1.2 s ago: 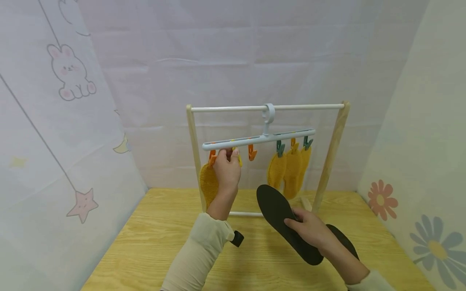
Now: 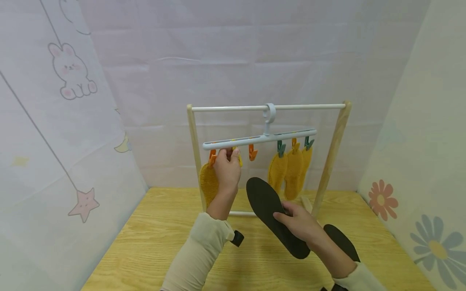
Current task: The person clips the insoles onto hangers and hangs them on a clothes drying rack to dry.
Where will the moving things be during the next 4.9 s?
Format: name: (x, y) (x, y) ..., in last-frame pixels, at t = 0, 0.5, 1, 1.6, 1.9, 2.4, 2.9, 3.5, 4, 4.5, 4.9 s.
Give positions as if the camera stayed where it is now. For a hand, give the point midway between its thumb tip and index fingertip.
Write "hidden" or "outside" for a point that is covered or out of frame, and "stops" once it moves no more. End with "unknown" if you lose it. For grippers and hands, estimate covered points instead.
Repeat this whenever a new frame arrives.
black insole: (275, 217) (272, 215) (270, 212) (267, 211) (267, 210) (265, 209) (264, 208) (263, 209) (262, 206) (261, 205) (260, 202)
right hand: (277, 215) (275, 213) (273, 210) (271, 210) (270, 209) (268, 208) (267, 206) (265, 206) (264, 203) (263, 200) (261, 198)

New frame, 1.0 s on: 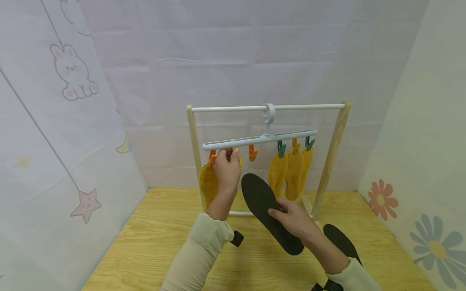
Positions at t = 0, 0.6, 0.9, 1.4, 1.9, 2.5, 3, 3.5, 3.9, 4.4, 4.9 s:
black insole: (269, 213) (267, 212) (266, 210) (264, 209) (263, 208) (263, 210) (262, 207) (261, 205) (259, 202) stops
right hand: (273, 210) (271, 210) (270, 210) (267, 208) (266, 207) (265, 206) (263, 203) (263, 201) (260, 198) stops

